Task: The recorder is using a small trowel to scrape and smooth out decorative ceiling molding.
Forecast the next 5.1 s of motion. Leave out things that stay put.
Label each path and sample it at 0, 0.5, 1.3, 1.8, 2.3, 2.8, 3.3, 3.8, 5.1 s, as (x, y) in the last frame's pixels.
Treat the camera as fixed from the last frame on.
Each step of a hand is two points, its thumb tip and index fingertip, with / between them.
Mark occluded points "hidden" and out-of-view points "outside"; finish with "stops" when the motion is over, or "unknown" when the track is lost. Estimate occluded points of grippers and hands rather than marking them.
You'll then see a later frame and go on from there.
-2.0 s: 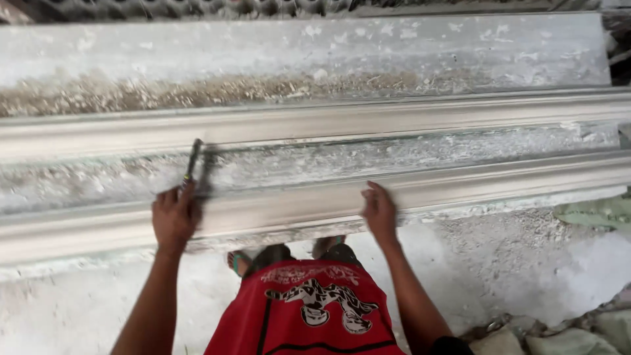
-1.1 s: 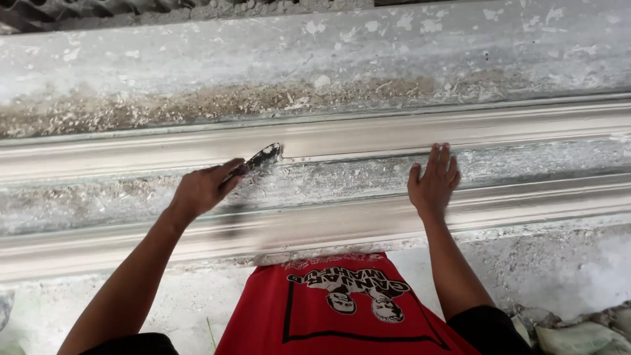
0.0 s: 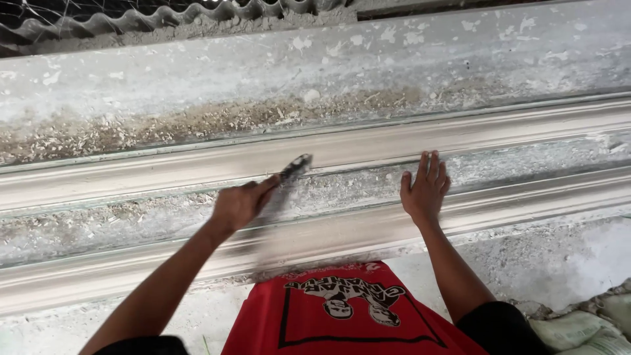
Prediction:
small metal trowel: (283, 176) (281, 176) (324, 173) (333, 169) (341, 166) (351, 166) (365, 162) (383, 159) (458, 150)
left hand: (273, 194)/(278, 175) (268, 192)/(274, 174) (313, 186)/(318, 168) (325, 185)/(329, 167) (335, 180)/(338, 165) (341, 181)/(346, 164) (358, 178)/(361, 161) (377, 173)/(381, 158) (453, 163)/(450, 149)
right hand: (407, 175)/(427, 155) (407, 174)/(428, 154) (408, 175)/(428, 155) (408, 176)/(428, 156) (407, 176)/(428, 156) (409, 174)/(429, 155) (410, 173)/(431, 153) (408, 173)/(437, 153) (567, 154)/(588, 135)

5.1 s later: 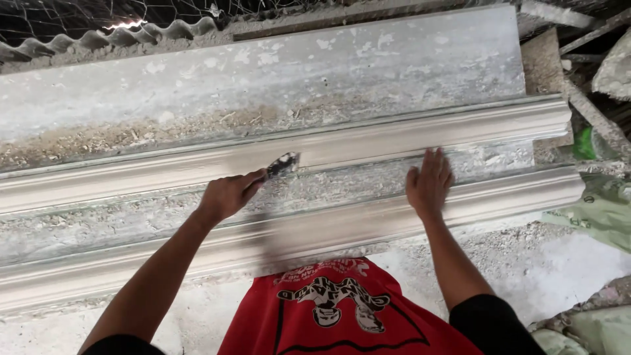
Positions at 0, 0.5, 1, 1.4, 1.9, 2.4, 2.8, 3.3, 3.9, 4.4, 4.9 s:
small metal trowel: (270, 172) (299, 170) (302, 168) (316, 168) (318, 166) (316, 167) (330, 164) (336, 165) (377, 159) (345, 197) (356, 193)
left hand: (261, 186)/(263, 171) (291, 184)/(294, 167) (293, 185)/(296, 168) (307, 185)/(309, 168) (308, 183)/(310, 167) (307, 182)/(311, 166) (319, 181)/(326, 164) (326, 182)/(330, 165) (368, 174)/(373, 159) (341, 210)/(341, 191) (352, 206)/(350, 190)
right hand: (416, 168)/(436, 147) (414, 169)/(433, 149) (414, 170)/(433, 150) (411, 169)/(431, 150) (411, 171)/(430, 152) (406, 172)/(427, 152) (405, 173)/(428, 152) (405, 174)/(426, 153) (404, 173)/(429, 152) (402, 215)/(414, 199) (409, 221)/(407, 214)

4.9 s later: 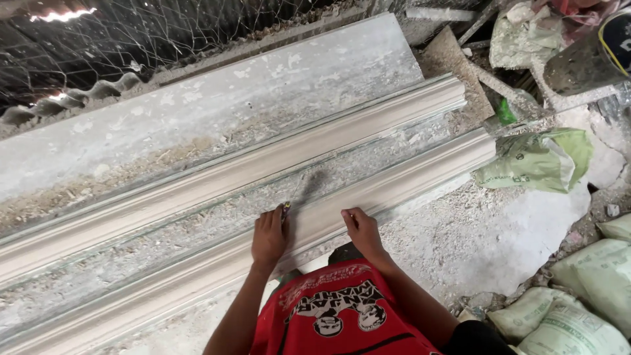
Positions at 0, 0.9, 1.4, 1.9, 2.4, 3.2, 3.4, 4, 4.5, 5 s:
small metal trowel: (287, 206) (344, 163) (346, 158) (357, 156) (368, 150) (399, 138) (396, 137) (409, 131) (419, 126) (428, 120)
left hand: (287, 219)/(280, 206) (343, 176)/(339, 163) (347, 178)/(349, 170) (354, 175)/(358, 166) (365, 169)/(368, 158) (393, 155)/(396, 144) (395, 155)/(397, 146) (406, 146)/(409, 138) (414, 142)/(416, 134) (422, 136)/(425, 127)
right hand: (345, 218)/(343, 212) (448, 125)/(451, 106) (454, 122)/(459, 102) (453, 124)/(460, 105) (452, 125)/(461, 106) (452, 126)/(460, 106) (452, 126)/(460, 107) (453, 125)/(461, 106) stops

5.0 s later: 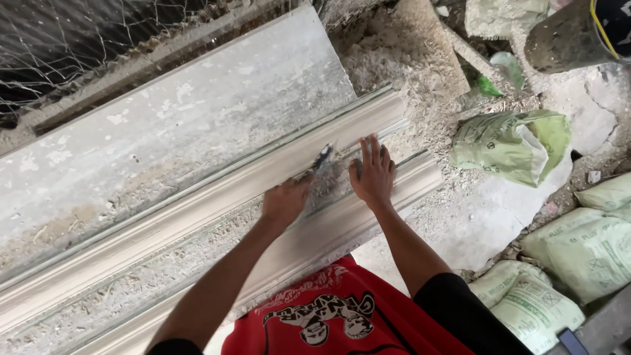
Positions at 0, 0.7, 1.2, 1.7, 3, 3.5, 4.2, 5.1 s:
small metal trowel: (314, 167) (336, 159) (354, 156) (350, 160) (369, 154) (389, 141) (396, 134) (333, 93)
left hand: (306, 187)/(312, 174) (328, 179)/(332, 166) (347, 177)/(350, 168) (346, 180)/(348, 169) (368, 171)/(370, 159) (381, 163)/(385, 150) (393, 154)/(397, 142) (329, 105)/(339, 91)
right hand: (352, 163)/(363, 139) (354, 169)/(372, 140) (407, 138)/(421, 115) (411, 138)/(424, 115) (409, 142)/(420, 118) (406, 143)/(422, 119) (408, 140)/(421, 120) (412, 141)/(426, 115)

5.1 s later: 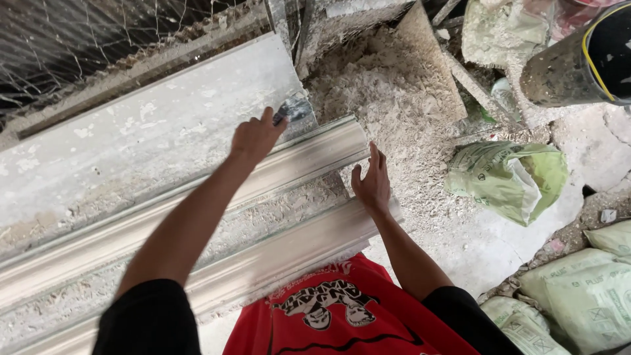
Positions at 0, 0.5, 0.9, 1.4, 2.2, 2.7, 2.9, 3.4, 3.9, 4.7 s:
small metal trowel: (276, 119) (231, 227) (226, 257) (253, 299) outside outside outside outside outside outside
left hand: (271, 131)/(283, 117) (245, 241)/(226, 230) (240, 268)/(221, 260) (265, 313)/(244, 305) outside outside outside outside outside outside
right hand: (358, 168)/(373, 142) (344, 156)/(354, 140) (313, 167)/(327, 158) (378, 137)/(382, 136) outside/(216, 349) outside outside outside outside outside

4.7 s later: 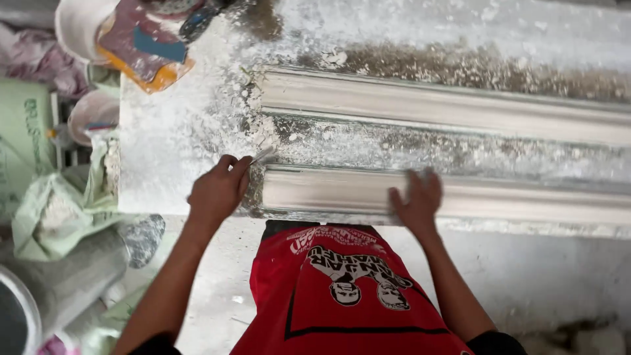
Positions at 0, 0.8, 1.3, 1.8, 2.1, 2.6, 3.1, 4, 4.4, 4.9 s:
small metal trowel: (248, 163) (276, 161) (316, 164) (386, 172) (353, 171) (440, 174) (506, 182) (601, 200) (626, 205) outside
left hand: (246, 174)/(248, 158) (271, 166)/(289, 157) (310, 167)/(326, 161) (383, 176)/(386, 166) (353, 176)/(353, 169) (440, 177)/(439, 172) (510, 185)/(503, 181) (602, 203)/(600, 199) (625, 208)/(624, 204) outside
right hand: (392, 190)/(411, 171) (410, 193)/(469, 196) (409, 196)/(465, 197) (410, 196)/(466, 196) (415, 198)/(468, 196) (413, 198)/(466, 197) (527, 216)/(554, 215) outside (630, 232)/outside outside

